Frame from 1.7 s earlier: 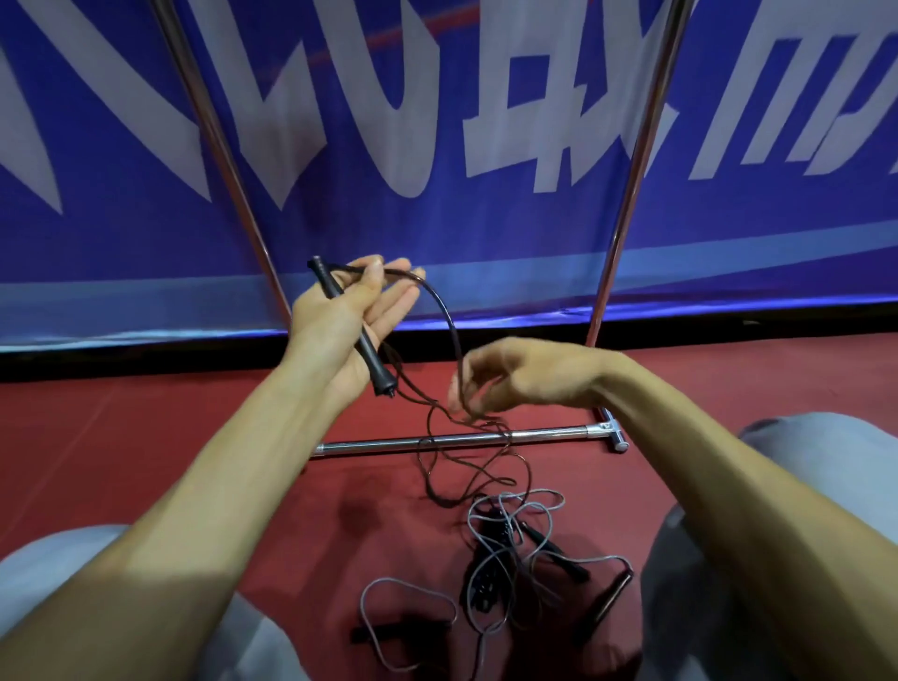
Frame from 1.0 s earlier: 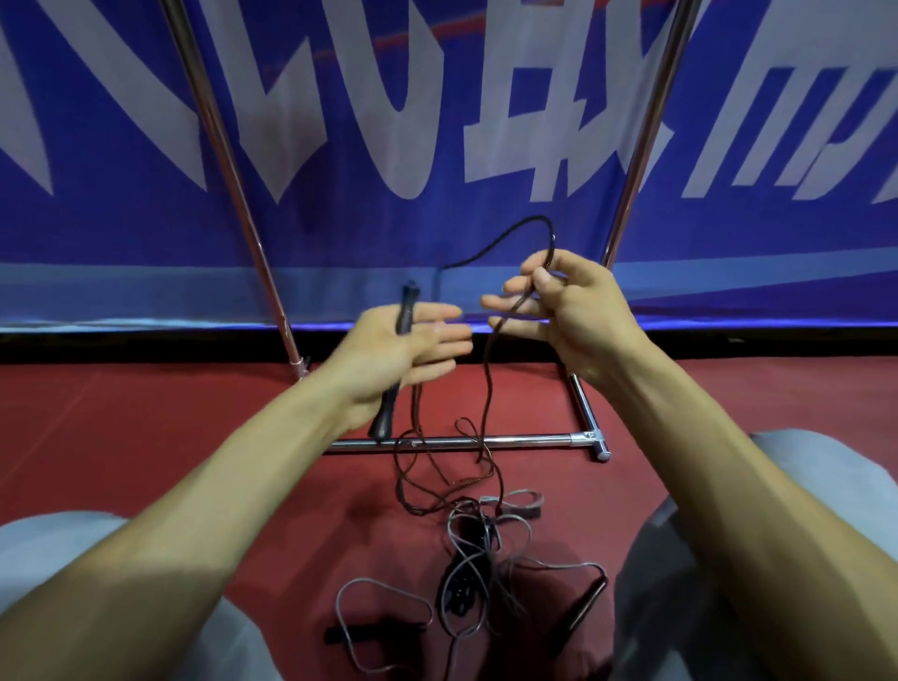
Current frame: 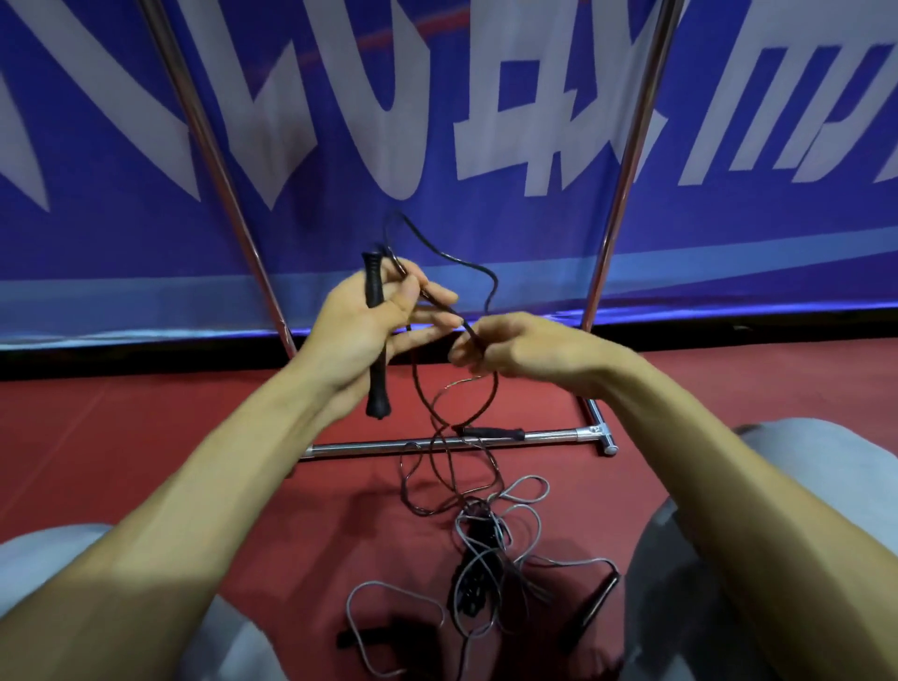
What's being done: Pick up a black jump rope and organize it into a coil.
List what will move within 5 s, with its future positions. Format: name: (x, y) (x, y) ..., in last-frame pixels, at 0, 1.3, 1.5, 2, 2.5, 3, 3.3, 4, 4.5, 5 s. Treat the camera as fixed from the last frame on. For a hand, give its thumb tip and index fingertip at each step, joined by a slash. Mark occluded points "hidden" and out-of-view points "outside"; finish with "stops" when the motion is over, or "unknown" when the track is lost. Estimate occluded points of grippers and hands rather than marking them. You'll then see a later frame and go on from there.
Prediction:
black jump rope: (407, 344) (382, 347) (371, 347) (411, 347) (444, 353) (443, 362) (441, 337) (381, 267) (344, 283) (433, 355)
left hand: (418, 276)/(422, 283) (354, 270)/(365, 272) (337, 264)/(361, 274) (418, 307)/(437, 317) (454, 354)/(408, 381) (431, 370)/(411, 384) (441, 355)/(421, 367) (407, 263)/(392, 311) (360, 239)/(365, 277) (437, 324)/(409, 380)
right hand: (481, 361)/(456, 356) (459, 352)/(458, 374) (456, 351)/(444, 365) (451, 347)/(472, 376) (459, 290)/(469, 366) (437, 308)/(483, 380) (451, 292)/(500, 322) (456, 271)/(480, 328) (432, 381)/(471, 407) (435, 354)/(462, 343)

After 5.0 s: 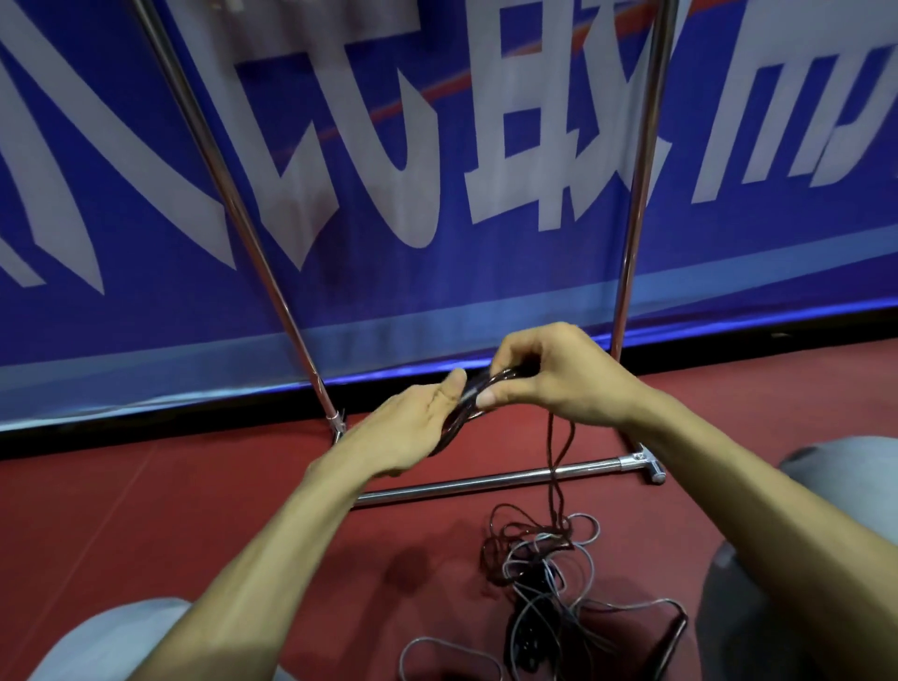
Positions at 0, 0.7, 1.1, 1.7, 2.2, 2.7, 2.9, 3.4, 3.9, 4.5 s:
black jump rope: (467, 402) (480, 389) (428, 345) (466, 411) (476, 427) (438, 350) (425, 367) (482, 430) (477, 367) (429, 372)
left hand: (469, 371)/(446, 427) (468, 360)/(495, 416) (417, 304)/(445, 345) (475, 430)/(449, 422) (462, 446)/(463, 443) (440, 364)/(456, 323) (424, 386)/(431, 360) (480, 445)/(459, 441) (476, 404)/(484, 323) (441, 386)/(430, 379)
right hand: (470, 402)/(496, 388) (504, 326)/(512, 336) (473, 419)/(485, 428) (483, 389)/(473, 395) (472, 380)/(497, 386) (469, 417)/(489, 431) (478, 423)/(495, 438) (473, 394)/(485, 388) (498, 337)/(500, 354) (494, 421)/(513, 441)

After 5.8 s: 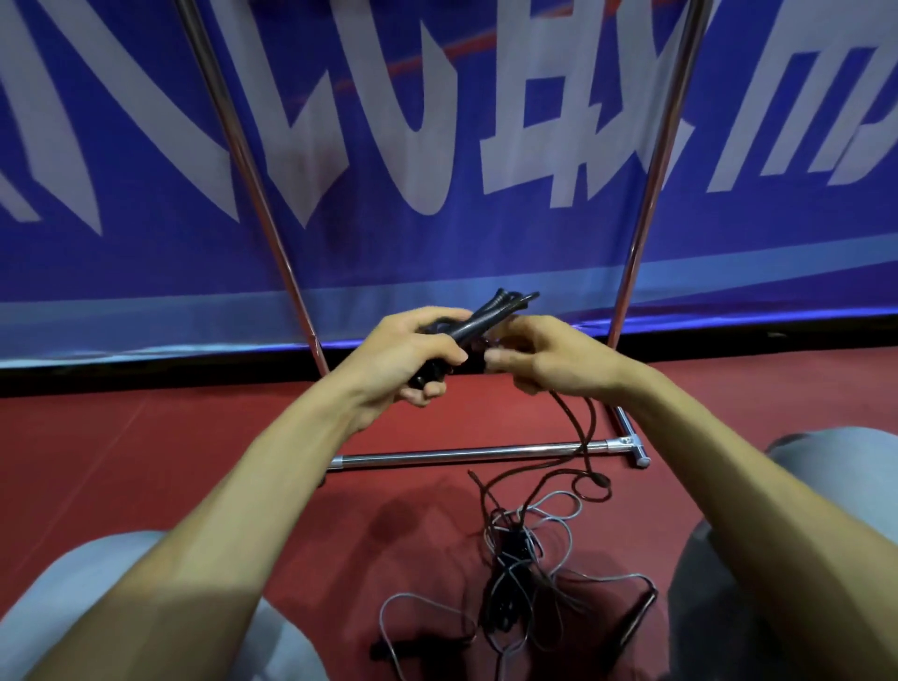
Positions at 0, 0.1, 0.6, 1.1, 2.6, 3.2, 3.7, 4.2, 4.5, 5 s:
black jump rope: (466, 336) (461, 335) (467, 343) (423, 326) (435, 323) (455, 374) (481, 409) (436, 313) (414, 305) (379, 304)
left hand: (460, 361)/(481, 324) (456, 360)/(473, 344) (478, 357)/(469, 360) (430, 334)/(415, 335) (441, 332)/(449, 318) (444, 399)/(450, 371) (496, 423)/(465, 421) (432, 301)/(451, 301) (408, 293)/(410, 313) (400, 309)/(377, 303)
right hand: (484, 352)/(477, 347) (477, 363)/(474, 323) (508, 295)/(517, 336) (489, 383)/(514, 399) (495, 397)/(488, 383) (498, 386)/(482, 393) (497, 360)/(499, 358) (494, 311)/(497, 349) (488, 331)/(498, 352) (482, 362)/(501, 371)

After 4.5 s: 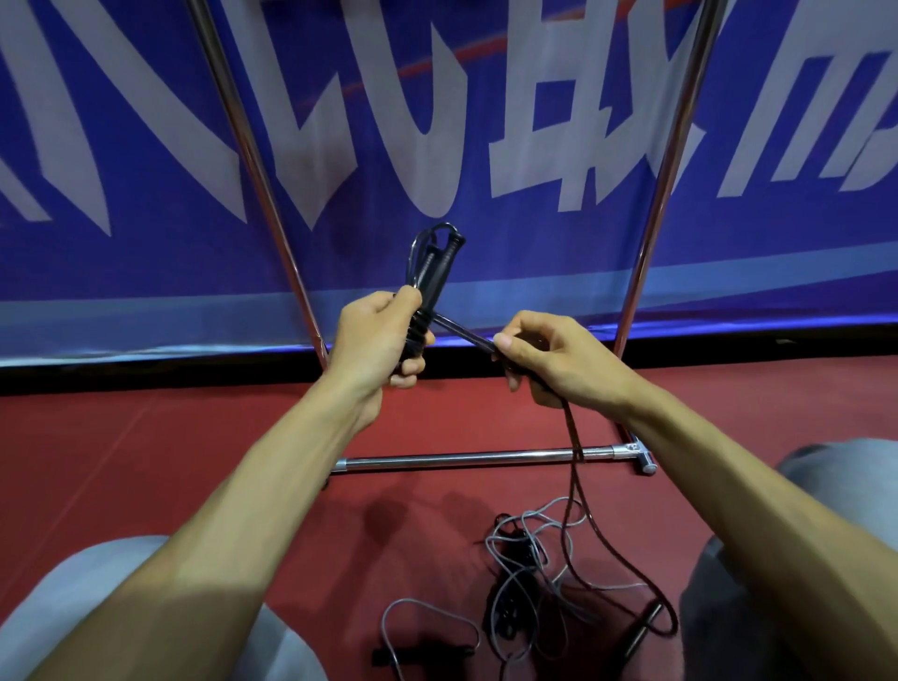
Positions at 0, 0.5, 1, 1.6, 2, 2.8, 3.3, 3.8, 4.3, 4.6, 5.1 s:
black jump rope: (422, 309) (388, 307) (448, 368) (467, 392) (451, 362) (374, 306) (434, 374) (497, 414) (471, 357) (455, 344) (446, 358)
left hand: (416, 297)/(418, 317) (408, 312)/(385, 307) (434, 382)/(436, 361) (476, 409)/(459, 407) (449, 366)/(444, 382) (378, 295)/(381, 301) (435, 394)/(426, 365) (512, 436)/(513, 400) (501, 364)/(497, 369) (459, 323)/(473, 280) (468, 367)/(450, 344)
right hand: (497, 336)/(507, 358) (492, 367)/(510, 376) (491, 374)/(520, 389) (507, 336)/(514, 352) (503, 353)/(498, 362) (502, 377)/(503, 406) (486, 387)/(487, 388) (535, 321)/(531, 324) (518, 342)/(523, 364) (497, 356)/(520, 390) (491, 384)/(497, 376)

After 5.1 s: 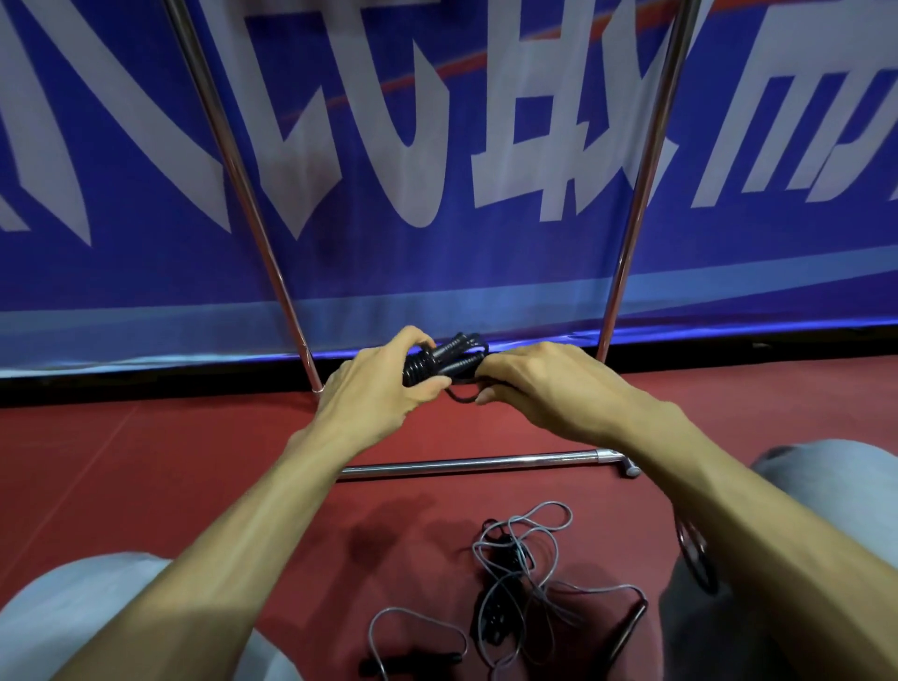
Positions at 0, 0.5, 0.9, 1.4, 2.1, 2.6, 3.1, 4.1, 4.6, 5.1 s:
black jump rope: (428, 365) (465, 411) (450, 371) (423, 350) (464, 399) (454, 379) (414, 341) (459, 421) (439, 361) (427, 376)
left hand: (449, 374)/(431, 351) (501, 442)/(475, 396) (493, 388)/(480, 374) (459, 354)/(445, 345) (490, 419)/(483, 379) (494, 396)/(474, 388) (447, 336)/(440, 326) (500, 438)/(471, 433) (458, 333)/(470, 287) (455, 337)/(462, 356)
right hand: (471, 390)/(477, 382) (481, 359)/(483, 363) (505, 349)/(505, 373) (484, 389)/(494, 410) (476, 367)/(489, 361) (483, 342)/(491, 362) (469, 374)/(486, 397) (471, 371)/(478, 364) (486, 357)/(483, 381) (478, 364)/(467, 373)

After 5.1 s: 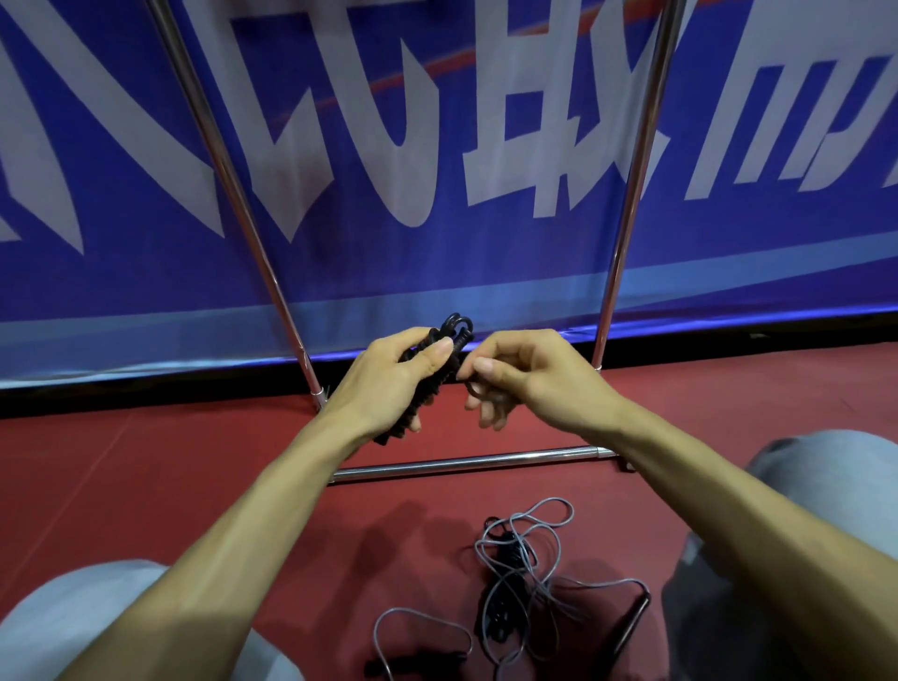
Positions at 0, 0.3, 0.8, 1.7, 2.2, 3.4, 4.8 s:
black jump rope: (424, 376) (417, 390) (419, 386) (450, 374) (445, 364) (456, 373) outside
left hand: (451, 336)/(458, 356) (441, 326)/(456, 367) (444, 324)/(461, 370) (468, 336)/(478, 304) (468, 350)/(471, 322) (487, 379)/(474, 353) outside
right hand: (474, 363)/(464, 372) (450, 393)/(448, 368) (483, 310)/(446, 309) (480, 330)/(489, 332) (499, 341)/(499, 334) (489, 294)/(514, 332) outside

